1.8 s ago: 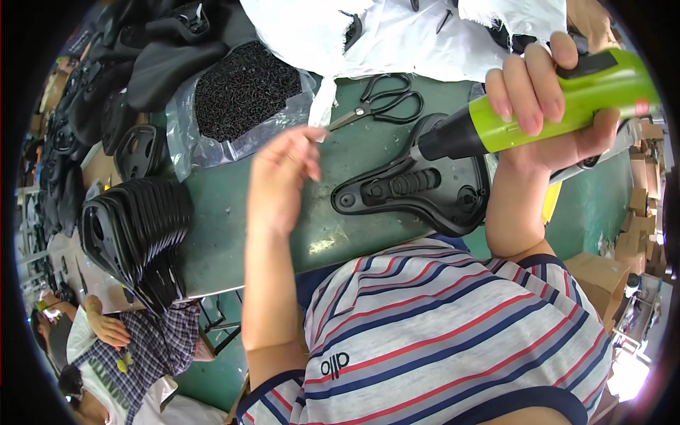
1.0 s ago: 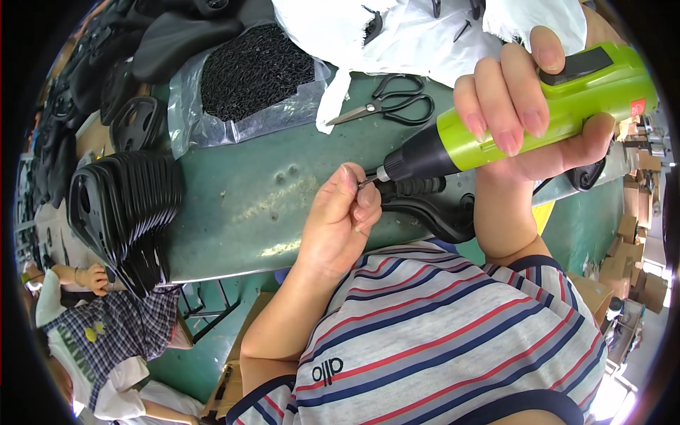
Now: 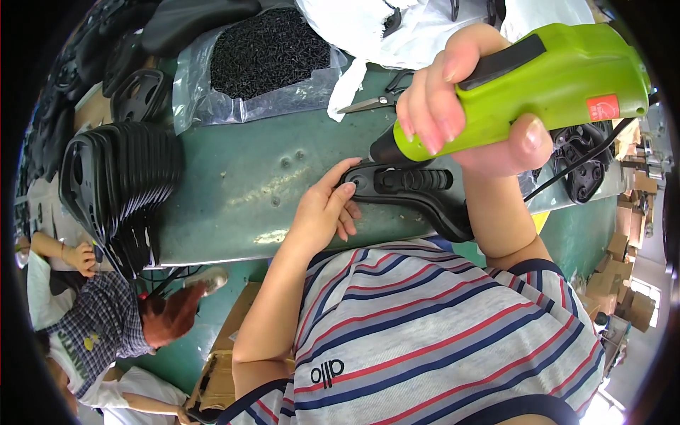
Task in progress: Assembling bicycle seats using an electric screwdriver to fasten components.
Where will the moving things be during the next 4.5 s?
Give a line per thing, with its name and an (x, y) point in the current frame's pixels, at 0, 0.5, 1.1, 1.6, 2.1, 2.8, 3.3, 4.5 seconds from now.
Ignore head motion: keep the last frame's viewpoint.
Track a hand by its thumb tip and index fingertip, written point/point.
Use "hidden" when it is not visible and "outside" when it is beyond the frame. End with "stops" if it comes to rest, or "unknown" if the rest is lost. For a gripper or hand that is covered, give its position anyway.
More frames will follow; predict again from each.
green electric screwdriver: (515, 93) (492, 144) (437, 123) (526, 190) (570, 166) (569, 156) (574, 164) (587, 157)
black bicycle seat: (430, 185) (419, 200) (428, 212) (403, 202) (399, 178) (399, 178) (399, 178) (426, 172)
left hand: (349, 185)/(356, 164) (347, 183)/(358, 167) (349, 181)/(360, 166) (358, 215)/(349, 172) (255, 81)/(244, 79) (374, 111)/(363, 109) (448, 188)/(436, 181) (422, 201)/(440, 176)
right hand: (554, 157)/(461, 63) (441, 219)/(383, 124) (358, 226)/(328, 153) (527, 281)/(470, 185) (561, 206)/(530, 135) (585, 183)/(552, 132) (628, 174)/(615, 131) (561, 182)/(532, 128)

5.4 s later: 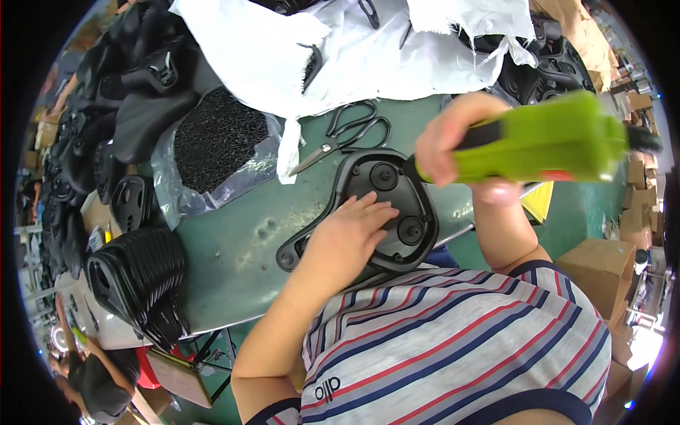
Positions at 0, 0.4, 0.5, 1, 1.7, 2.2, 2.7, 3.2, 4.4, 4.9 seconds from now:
green electric screwdriver: (526, 143) (507, 153) (508, 159) (540, 167) (526, 199) (561, 177) (551, 209) (537, 232) (533, 169) (513, 202)
small black screw: hidden hidden hidden hidden (382, 201) (450, 213) (436, 218) hidden hidden hidden
left hand: (382, 229)/(393, 211) (239, 137)/(232, 130) (234, 136)/(228, 134) (347, 185)/(366, 204) (366, 184)/(381, 204) (253, 144)/(242, 129) (235, 132)/(227, 134) (329, 156)/(330, 143) (370, 214)/(379, 217) (364, 203)/(374, 208)
right hand: (497, 206)/(451, 141) (458, 208)/(422, 149) (459, 214)/(422, 153) (622, 189)/(589, 120) (588, 250)/(569, 185) (590, 207)/(541, 142) (539, 272)/(505, 189) (517, 296)/(480, 227) (614, 187)/(573, 128) (586, 254)/(562, 194)

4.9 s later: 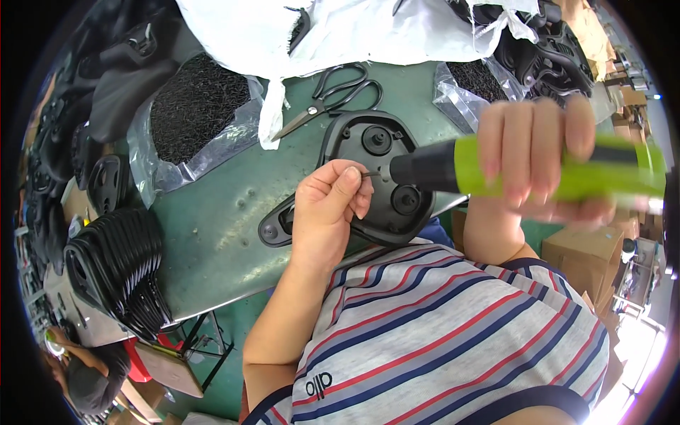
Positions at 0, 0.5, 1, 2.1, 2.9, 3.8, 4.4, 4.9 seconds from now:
green electric screwdriver: (526, 168) (530, 75) (459, 70) (507, 87) (545, 204) (505, 336) (482, 317) (477, 256)
black bicycle seat: (367, 186) (367, 186) (367, 186) (367, 186) (367, 186) (356, 190) (377, 160) (369, 178)
left hand: (353, 169)/(364, 175) (213, 120)/(204, 114) (333, 177)/(333, 174) (341, 190)/(339, 187) (329, 180)/(333, 164) (381, 161)/(374, 168) (382, 181)/(385, 171) (417, 161)/(417, 166)
right hand: (600, 229)/(581, 161) (530, 166)/(441, 55) (453, 174)/(366, 84) (616, 66)/outside (585, 283)/(539, 192) (483, 366)/(434, 338) (430, 339)/(407, 305) (326, 306)/(313, 255)

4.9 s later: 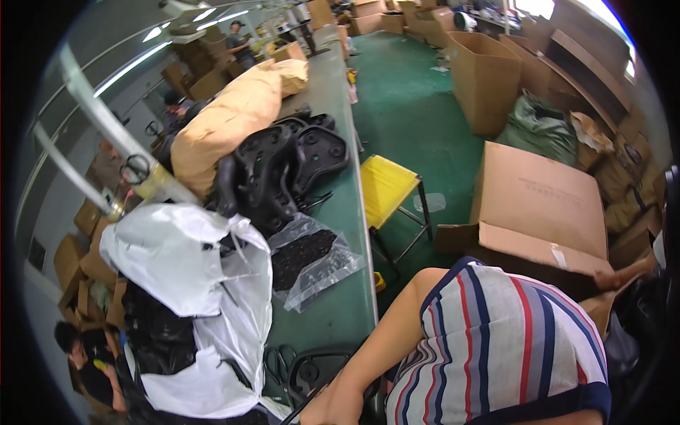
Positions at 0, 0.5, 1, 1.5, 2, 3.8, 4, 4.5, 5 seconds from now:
green electric screwdriver: (324, 409) (278, 408) (257, 355) (293, 403) (260, 316) (281, 335) stops
black bicycle seat: (324, 372) (324, 372) (324, 372) (324, 372) (324, 372) outside outside outside hidden
left hand: (332, 345)/(336, 346) (323, 370)/(327, 375) (313, 418)/(323, 411) (312, 407)/(316, 402) (307, 403)/(303, 409) outside outside (518, 310)/(522, 313) (476, 340)/(478, 338)
right hand: outside outside (245, 299)/(223, 333) (320, 374)/(265, 387) (241, 288)/(232, 296) (298, 413)/(283, 416) (292, 418)/(293, 419) outside unknown

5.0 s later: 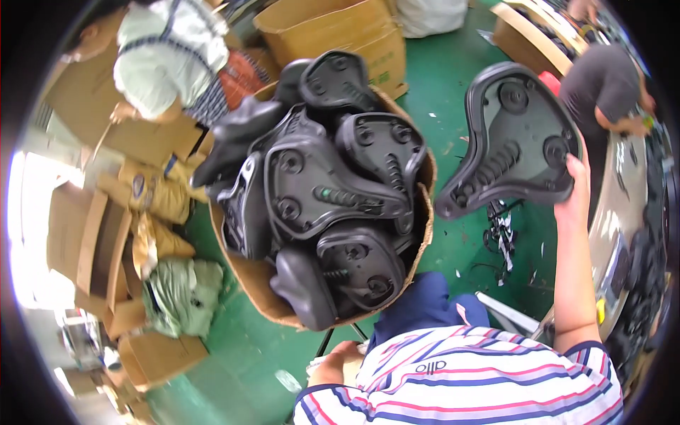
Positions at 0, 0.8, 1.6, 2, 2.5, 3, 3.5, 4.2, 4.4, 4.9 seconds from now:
black bicycle seat: (515, 143) (262, 98) (278, 101) (278, 101) (287, 103) (319, 152) (305, 214) (310, 199) (296, 228) hidden
cardboard box full of bicycle seats: (319, 202) (319, 202) (327, 196) (338, 192) (335, 184) (320, 215) (311, 237) (315, 226) (314, 232) (302, 288)
metal stool with beige seat: (338, 356) (410, 384) hidden hidden (400, 399) stops
left hand: (364, 355)/(362, 345) (402, 383)/(392, 385) (307, 317)/(296, 306) (323, 312)/(325, 311) (307, 315)/(307, 311) (227, 309)/(227, 303) (213, 332)/(218, 334) (255, 332)/(255, 324) (240, 332)/(238, 322) (217, 352)/(218, 345)
right hand: (573, 158)/(566, 125) (291, 86)/(249, 84) (370, 318)/(357, 309) (386, 312)/(374, 285) (360, 312)/(360, 304) (260, 333)/(264, 331) (300, 353)/(304, 348) (288, 343)/(291, 337) (269, 347)/(272, 342) (241, 368)/(241, 365)

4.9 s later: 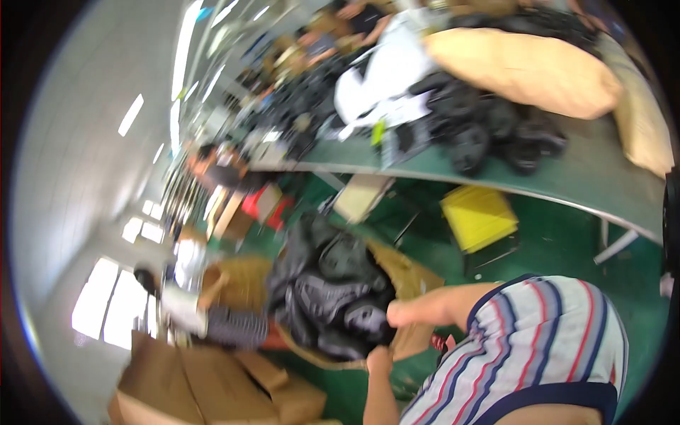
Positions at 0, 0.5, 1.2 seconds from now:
cardboard box full of bicycle seats: (345, 295) (408, 318) (512, 365)
left hand: (394, 349)/(389, 350) (444, 376)/(438, 377) (538, 406)/(530, 409)
right hand: (400, 319)/(401, 320) (452, 358)/(449, 356) (544, 376)/(539, 374)

